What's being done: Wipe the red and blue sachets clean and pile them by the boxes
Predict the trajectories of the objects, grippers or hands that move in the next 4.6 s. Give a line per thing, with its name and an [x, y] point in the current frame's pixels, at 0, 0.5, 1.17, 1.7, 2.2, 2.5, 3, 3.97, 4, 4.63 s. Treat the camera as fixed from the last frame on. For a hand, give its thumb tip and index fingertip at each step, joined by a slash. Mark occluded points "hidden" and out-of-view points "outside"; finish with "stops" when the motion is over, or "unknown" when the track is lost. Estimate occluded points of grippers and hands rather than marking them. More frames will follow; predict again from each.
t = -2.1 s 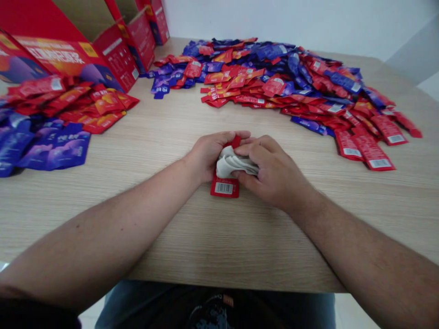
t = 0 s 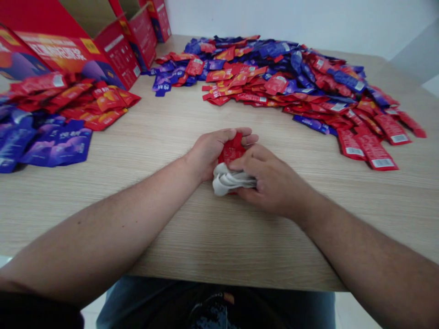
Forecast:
folded white cloth: [230, 180] [234, 169] [240, 155] [235, 171] [230, 178] [228, 186] [240, 155] [261, 134] [260, 136] [242, 164]
red sachet: [232, 158] [230, 157] [231, 174] [231, 158] [231, 156] [232, 158] [234, 176] [234, 172] [235, 171] [226, 164]
left hand: [236, 133]/[249, 128] [236, 132]/[248, 128] [241, 135]/[255, 133] [235, 132]/[248, 128] [236, 133]/[249, 130] [237, 135]/[250, 130] [244, 137]/[259, 134] [242, 153]/[253, 126] [242, 151]/[251, 125] [234, 143]/[238, 121]
right hand: [234, 186]/[226, 170] [236, 182]/[229, 165] [241, 168]/[235, 149] [238, 180]/[233, 164] [237, 181]/[228, 166] [235, 188]/[223, 175] [244, 165]/[236, 147] [256, 146]/[257, 133] [255, 148]/[256, 134] [242, 173]/[239, 161]

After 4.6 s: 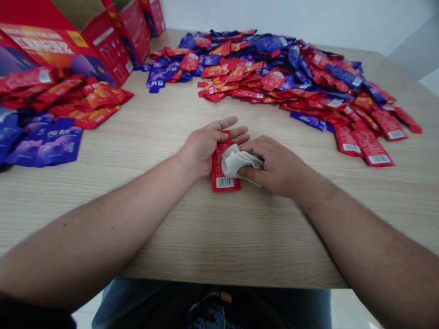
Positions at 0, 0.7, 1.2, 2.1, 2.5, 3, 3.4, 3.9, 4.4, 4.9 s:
folded white cloth: [239, 163] [232, 182] [228, 179] [231, 187] [234, 193] [255, 150] [257, 147] [278, 126] [253, 138] [237, 168]
red sachet: [223, 163] [221, 155] [228, 155] [222, 160] [226, 152] [230, 142] [230, 142] [235, 149] [235, 158] [236, 145]
left hand: [230, 141]/[234, 118] [223, 132]/[225, 109] [231, 137]/[236, 118] [206, 96]/[223, 106] unknown
right hand: [238, 172]/[235, 159] [234, 189]/[229, 175] [230, 183]/[224, 167] unknown

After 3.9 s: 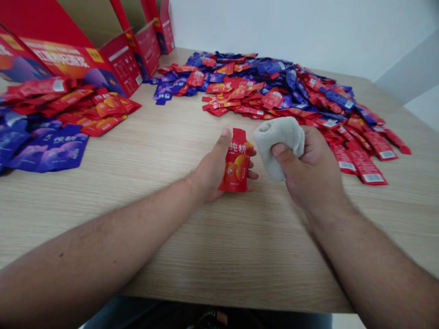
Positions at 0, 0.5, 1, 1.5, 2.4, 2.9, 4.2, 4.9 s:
folded white cloth: [278, 144] [254, 154] [238, 182] [232, 188] [237, 186] [263, 149] [245, 176] [269, 149]
red sachet: [236, 163] [236, 171] [238, 159] [233, 160] [238, 156] [240, 172] [239, 150] [212, 137]
left hand: [225, 127]/[254, 150] [229, 130]/[261, 155] [221, 128]/[259, 154] [225, 131]/[255, 152] [228, 127]/[256, 137] [235, 130]/[263, 155] [228, 130]/[258, 148] [219, 149]/[223, 139]
right hand: [267, 145]/[275, 134] [251, 168]/[245, 149] [243, 183]/[232, 168] [240, 188]/[227, 177] [246, 181]/[235, 168] [261, 157]/[258, 137] [250, 179]/[239, 167] [268, 147]/[266, 140]

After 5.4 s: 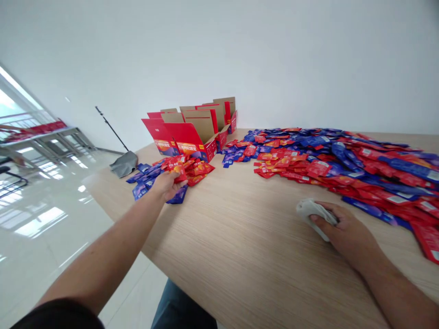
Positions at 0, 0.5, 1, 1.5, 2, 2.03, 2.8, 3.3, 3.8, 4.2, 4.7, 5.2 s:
folded white cloth: [314, 217] [314, 217] [314, 214] [307, 212] [303, 213] [303, 213] [304, 219] [328, 227] [327, 224] [325, 224] [303, 237] [306, 229]
red sachet: hidden hidden hidden hidden [291, 174] [291, 174] [278, 186] [286, 247] [302, 252] [298, 250] [304, 257] [300, 250]
left hand: [180, 174]/[177, 170] [166, 142]/[170, 145] [217, 196]/[219, 193] [279, 205]/[281, 199] [287, 177]/[289, 176] [287, 177]/[289, 176] [271, 181]/[270, 183] [284, 230]/[291, 234] [310, 263]/[292, 224] [308, 284]/[305, 239] [298, 277]/[303, 270] [306, 288]/[308, 272]
right hand: [312, 214]/[311, 207] [312, 214]/[310, 207] [311, 213]/[308, 203] [307, 216]/[303, 203] [304, 217]/[299, 203] [304, 217]/[299, 203] [305, 221]/[298, 209] [323, 228]/[316, 218] [321, 225]/[314, 214] [320, 226]/[314, 216] [307, 242]/[293, 222] [307, 237]/[294, 220]

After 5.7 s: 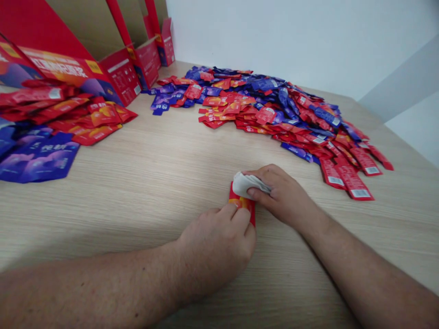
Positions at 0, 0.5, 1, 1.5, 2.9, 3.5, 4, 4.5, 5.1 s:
folded white cloth: [248, 186] [244, 199] [249, 186] [247, 193] [254, 164] [261, 173] [261, 176] [264, 170] [263, 179]
red sachet: [243, 202] [245, 202] [247, 200] [247, 199] [241, 192] [242, 192] [256, 199] [248, 193] [251, 193]
left hand: [244, 236]/[244, 230] [243, 250]/[243, 239] [245, 248]/[244, 229] [242, 249]/[241, 228] [240, 246]/[236, 239] [237, 216]/[234, 207] [240, 221]/[230, 218] [241, 233]/[245, 224] [244, 239]/[244, 225]
right hand: [248, 192]/[238, 177] [249, 198]/[236, 185] [251, 192]/[243, 178] [252, 198]/[238, 187] [253, 169]/[247, 159] [256, 169]/[255, 163] [262, 171]/[257, 168] [263, 163]/[261, 160] [257, 182]/[255, 168]

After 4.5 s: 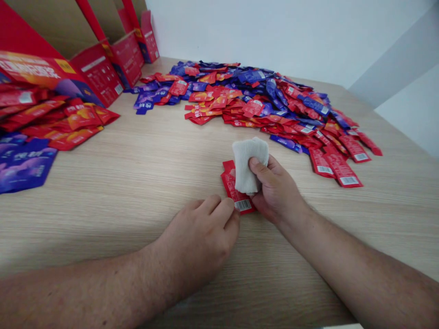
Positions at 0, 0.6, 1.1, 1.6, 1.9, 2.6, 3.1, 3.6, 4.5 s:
folded white cloth: [249, 164] [249, 172] [242, 177] [235, 175] [242, 168] [243, 166] [234, 177] [236, 169] [238, 168]
red sachet: [237, 188] [240, 188] [237, 182] [230, 183] [232, 182] [232, 181] [232, 181] [234, 176] [234, 184]
left hand: [230, 229]/[234, 219] [233, 235]/[234, 221] [234, 238]/[233, 223] [235, 238]/[231, 226] [239, 241]/[242, 205] [247, 246]/[246, 203] [248, 252]/[239, 198] [244, 235]/[236, 196] [248, 257]/[241, 205]
right hand: [246, 156]/[247, 154] [241, 176]/[241, 163] [246, 184]/[233, 173] [240, 182]/[230, 168] [244, 176]/[238, 161] [243, 172]/[238, 159] [238, 181]/[229, 169] [238, 174]/[235, 165] [240, 172]/[234, 163]

